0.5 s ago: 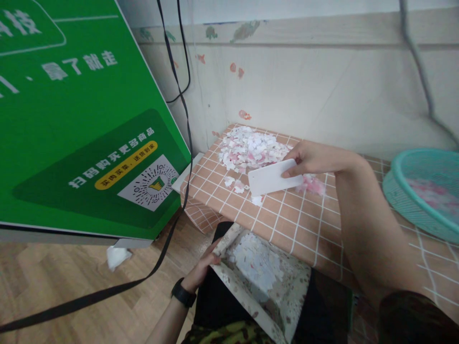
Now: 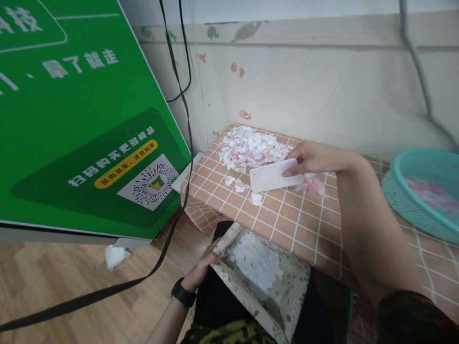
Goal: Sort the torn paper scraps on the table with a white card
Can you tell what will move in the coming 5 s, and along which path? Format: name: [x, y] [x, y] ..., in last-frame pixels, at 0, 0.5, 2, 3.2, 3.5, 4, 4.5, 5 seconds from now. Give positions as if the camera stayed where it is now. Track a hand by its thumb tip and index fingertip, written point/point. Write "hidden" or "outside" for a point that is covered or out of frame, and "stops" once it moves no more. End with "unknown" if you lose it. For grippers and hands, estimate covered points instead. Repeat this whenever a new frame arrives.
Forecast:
white card: [276, 176] [282, 189] [281, 195] [272, 229] [273, 221] [275, 197] [269, 199] [264, 193]
rectangular cloth-lined wicker basket: [260, 277] [258, 278] [254, 278] [239, 265] stops
small bunch of white paper scraps: [244, 188] [243, 191] [243, 194] [233, 196] [230, 190] stops
left hand: [217, 259]/[225, 238] [217, 259]/[227, 240] [215, 255]/[226, 242] [204, 247]/[211, 239] [203, 246]/[210, 240] [203, 247]/[211, 237] [203, 246]/[211, 238] [203, 247]/[210, 241]
right hand: [284, 176]/[289, 179] [295, 193]/[292, 195] [296, 205]/[289, 199] [285, 239]/[273, 231] [288, 231]/[280, 224] [288, 207]/[281, 205] [283, 209]/[279, 211] [280, 200]/[277, 204]

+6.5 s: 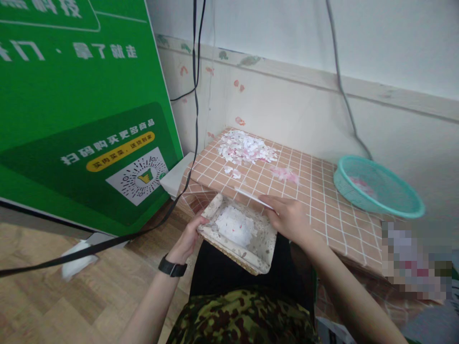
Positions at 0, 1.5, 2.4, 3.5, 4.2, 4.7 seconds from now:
white card: [254, 199] [254, 174] [257, 178] [247, 172] [254, 176] [266, 181]
right hand: [271, 208]/[258, 200] [258, 178]/[256, 182] [260, 184]/[259, 191] [258, 177]/[254, 179] [263, 179]/[264, 183] [275, 183]/[281, 190]

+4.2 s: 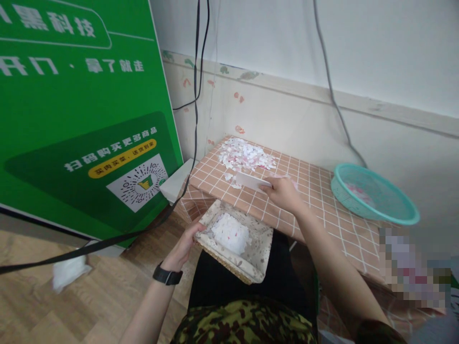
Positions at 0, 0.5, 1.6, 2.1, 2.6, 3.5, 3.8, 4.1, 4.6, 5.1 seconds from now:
white card: [253, 183] [266, 188] [276, 191] [278, 196] [273, 199] [283, 191] [271, 200] [277, 200] [273, 215] [277, 209]
small bunch of white paper scraps: [232, 181] [234, 182] [239, 185] [240, 186] [241, 188] [245, 189] [244, 190] [243, 191] [240, 191] [237, 186]
right hand: [263, 185]/[264, 190] [274, 190]/[280, 197] [285, 195]/[283, 197] [287, 201]/[289, 207] [283, 204]/[284, 211] [292, 197]/[290, 198] [282, 206]/[273, 202] [286, 207]/[279, 201] [284, 221]/[274, 216] [290, 217]/[283, 212]

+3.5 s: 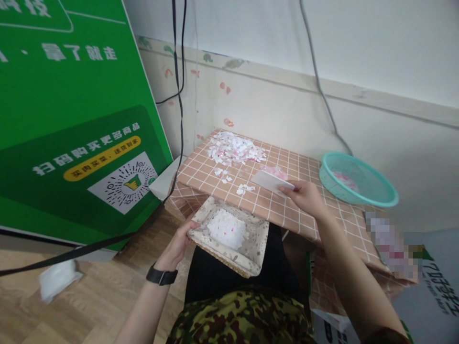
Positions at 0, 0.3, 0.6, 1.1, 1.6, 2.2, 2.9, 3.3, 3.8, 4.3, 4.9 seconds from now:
white card: [273, 183] [261, 192] [267, 192] [263, 207] [267, 200] [256, 201] [255, 199] [266, 196] [251, 201] [251, 191] [245, 176]
rectangular cloth-lined wicker basket: [229, 235] [229, 236] [229, 236] [231, 235] [230, 235] [229, 234] [229, 235] [229, 235] [227, 235] [222, 231] [217, 227]
small bunch of white paper scraps: [235, 183] [234, 184] [234, 185] [231, 185] [227, 181] [231, 187] [231, 187] [230, 187] [226, 180] [225, 180] [222, 176]
right hand: [282, 188]/[280, 190] [271, 198]/[263, 194] [276, 198]/[269, 193] [274, 212]/[265, 208] [280, 208]/[273, 203] [268, 207]/[260, 204] [266, 202]/[257, 200] [273, 200]/[276, 203] [262, 203]/[259, 202] [259, 194]/[261, 194] [251, 178]/[253, 176]

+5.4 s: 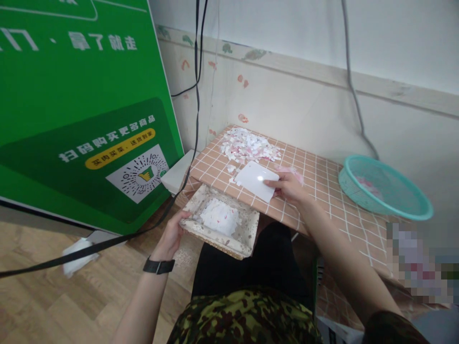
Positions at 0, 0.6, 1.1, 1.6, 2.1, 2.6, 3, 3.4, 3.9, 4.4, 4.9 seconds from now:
white card: [257, 181] [248, 174] [247, 182] [257, 161] [259, 158] [262, 159] [260, 159] [257, 159] [256, 160] [261, 157] [260, 158]
rectangular cloth-lined wicker basket: [221, 221] [217, 219] [218, 219] [226, 223] [229, 226] [233, 226] stops
left hand: [191, 212]/[194, 211] [188, 212]/[191, 210] [188, 213]/[192, 210] [196, 214]/[201, 211] [197, 217]/[199, 217] [202, 217]/[205, 216] stops
right hand: [263, 183]/[267, 183] [254, 177]/[257, 177] [258, 184]/[258, 185] [265, 160]/[266, 159] [264, 155]/[260, 152] [267, 157]/[264, 155] [266, 156]/[260, 156] [263, 156]/[260, 157] [262, 157]/[258, 156] [267, 154]/[262, 153] [266, 155]/[262, 155]

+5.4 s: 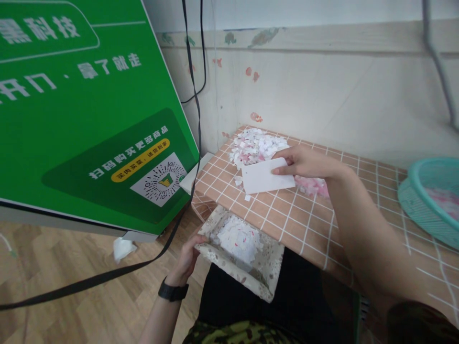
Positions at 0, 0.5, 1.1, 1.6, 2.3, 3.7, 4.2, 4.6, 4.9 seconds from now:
white card: [268, 176] [269, 178] [269, 216] [222, 214] [275, 194] [283, 184] [294, 186] [295, 185] [292, 188]
right hand: [276, 173]/[272, 171] [277, 177]/[271, 173] [281, 230]/[272, 221] [242, 231]/[229, 218] [286, 208]/[282, 195] [296, 186]/[287, 182] [309, 189]/[301, 185] [310, 189]/[308, 192] [304, 192]/[305, 196]

